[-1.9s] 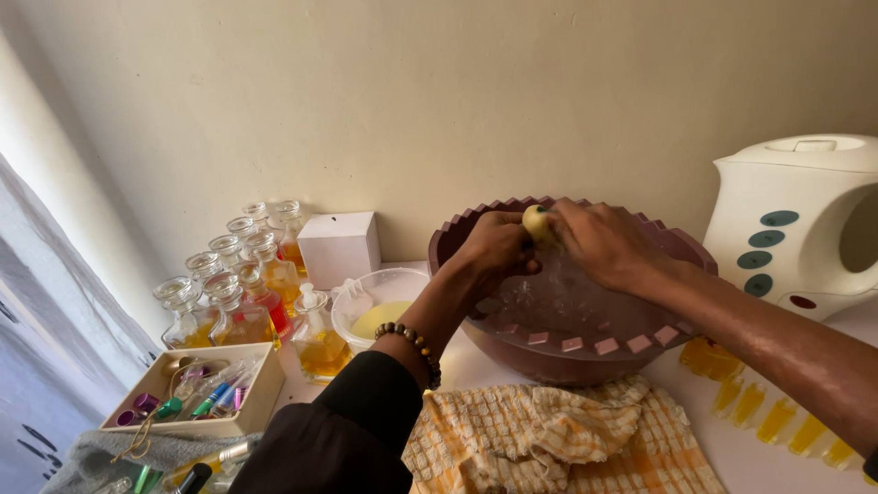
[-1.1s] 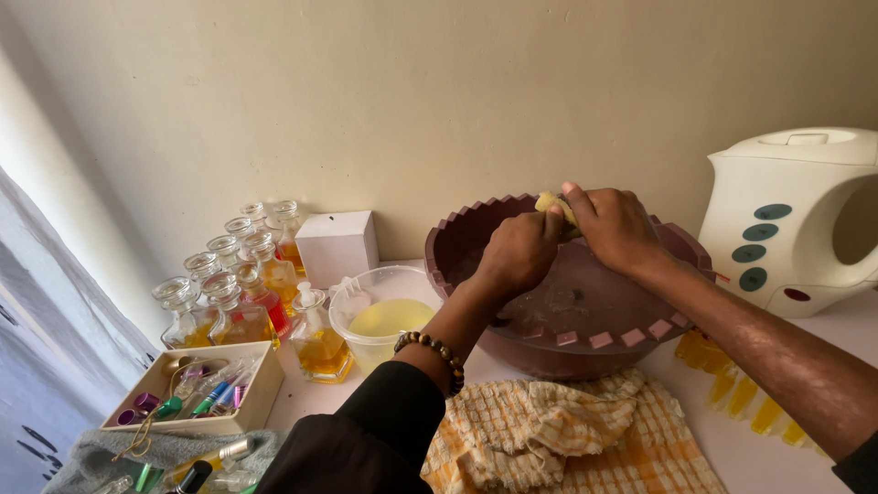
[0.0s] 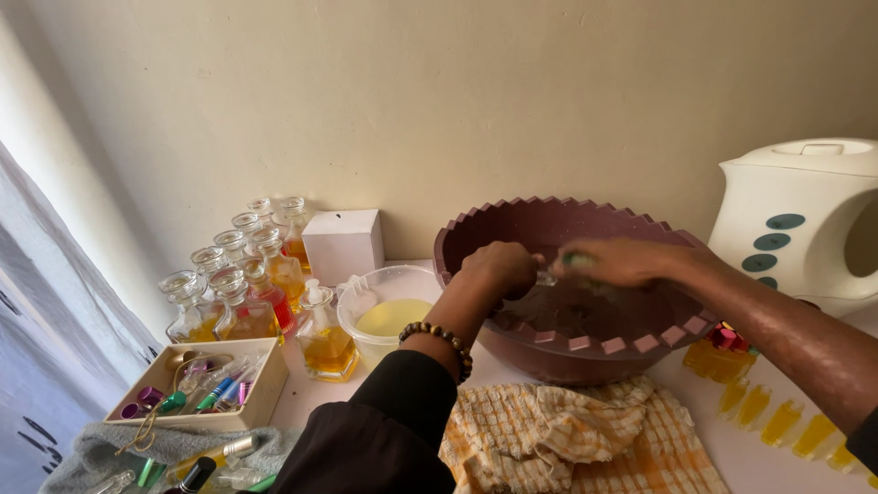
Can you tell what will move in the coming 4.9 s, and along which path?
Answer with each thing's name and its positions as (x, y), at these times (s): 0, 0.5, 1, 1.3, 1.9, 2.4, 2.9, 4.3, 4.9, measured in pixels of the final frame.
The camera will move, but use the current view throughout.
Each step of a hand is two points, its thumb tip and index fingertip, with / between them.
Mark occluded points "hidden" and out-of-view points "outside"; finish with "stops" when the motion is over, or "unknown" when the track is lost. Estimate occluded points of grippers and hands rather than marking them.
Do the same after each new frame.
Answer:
yellow and green sponge: (579, 263) (579, 259) (557, 210) (583, 243) (608, 210) (599, 307) (570, 240) (591, 310) (579, 267)
left hand: (538, 253)/(519, 276) (553, 263)/(537, 276) (583, 235)/(576, 238) (591, 235)/(575, 230) (609, 255)/(602, 254) (561, 324)/(556, 306) (580, 284)/(575, 286) (542, 305)/(537, 297) (566, 280)/(564, 268)
right hand: (561, 265)/(563, 256) (564, 229)/(572, 253) (541, 193)/(552, 230) (553, 187)/(555, 225) (615, 185)/(604, 208) (613, 330)/(606, 324) (575, 236)/(555, 230) (581, 323)/(590, 323) (559, 214)/(591, 266)

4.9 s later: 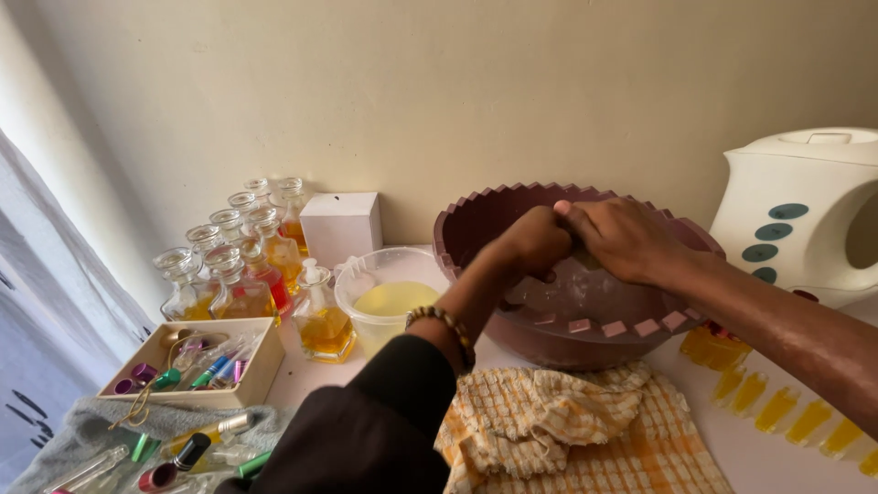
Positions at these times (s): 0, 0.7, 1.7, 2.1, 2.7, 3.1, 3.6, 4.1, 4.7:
yellow and green sponge: (582, 250) (579, 237) (544, 197) (573, 195) (582, 233) (578, 296) (568, 214) (577, 205) (577, 178)
left hand: (567, 264)/(566, 253) (571, 252)/(557, 253) (553, 197)/(561, 209) (588, 204)/(588, 222) (557, 234)/(542, 255) (542, 278)/(531, 274) (553, 216)/(549, 235) (580, 206)/(573, 226) (569, 175)/(576, 213)
right hand: (563, 196)/(593, 249) (562, 204)/(586, 246) (562, 185)/(551, 196) (580, 182)/(588, 222) (582, 211)/(593, 236) (589, 308)/(585, 301) (570, 188)/(570, 227) (587, 174)/(595, 226) (579, 179)/(592, 201)

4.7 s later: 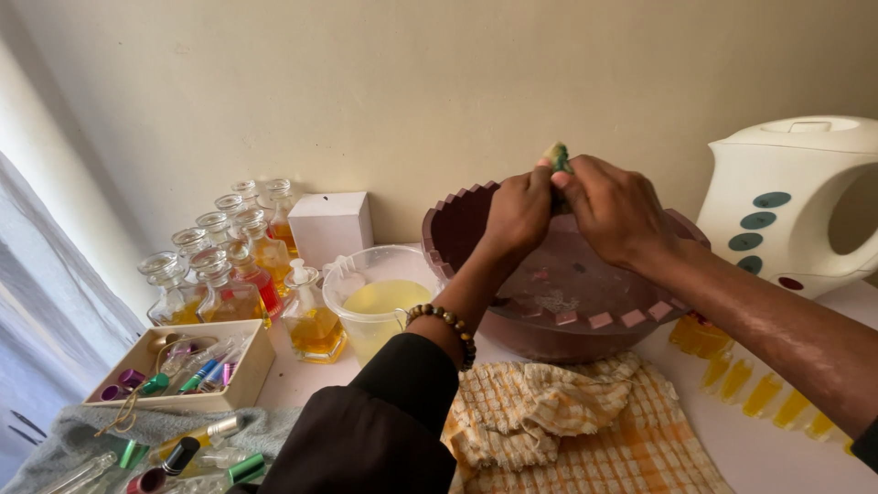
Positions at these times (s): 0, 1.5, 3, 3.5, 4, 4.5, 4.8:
yellow and green sponge: (558, 170) (541, 201) (604, 296) (558, 299) (561, 261) (566, 210) (536, 174)
left hand: (550, 167)/(559, 205) (509, 182)/(501, 210) (533, 283)/(525, 278) (544, 257)/(530, 256) (541, 232)/(527, 254) (544, 209)/(537, 237) (548, 213)/(537, 223)
right hand: (560, 171)/(574, 193) (537, 213)/(534, 197) (592, 271)/(589, 283) (593, 314)/(577, 316) (591, 318)/(574, 319) (573, 191)/(569, 186) (547, 167)/(548, 190)

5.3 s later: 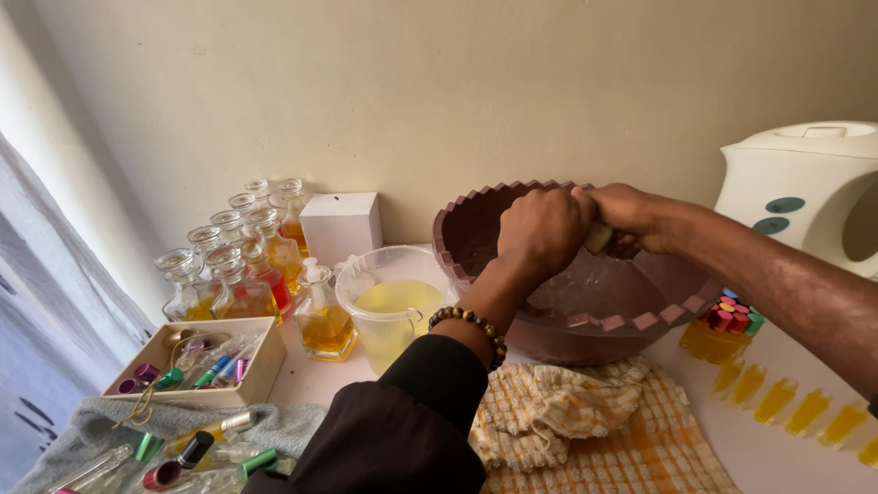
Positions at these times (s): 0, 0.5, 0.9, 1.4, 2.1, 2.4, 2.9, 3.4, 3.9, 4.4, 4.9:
yellow and green sponge: (598, 235) (593, 234) (593, 238) (532, 282) stops
small clear glass vial: hidden hidden hidden (539, 204) (597, 176) (612, 228) (625, 196) (514, 437) (519, 435) (511, 437) (500, 435)
left hand: (580, 190)/(566, 226) (571, 201)/(560, 213) (569, 190)/(544, 207) (548, 206)/(532, 221) (479, 269)/(498, 271) (499, 287)/(485, 288) (487, 265)/(495, 263) (445, 388)/(446, 403) (499, 453)/(500, 417) (486, 444)/(462, 428) (463, 447)/(453, 421)
right hand: (569, 173)/(571, 216) (580, 182)/(612, 224) (581, 209)/(595, 246) (555, 246)/(550, 202) (606, 175)/(597, 164) (605, 214)/(599, 221) (622, 194)/(623, 186) (504, 409)/(516, 412) (534, 439)/(522, 401) (527, 442)/(513, 402) (527, 445)/(522, 435)

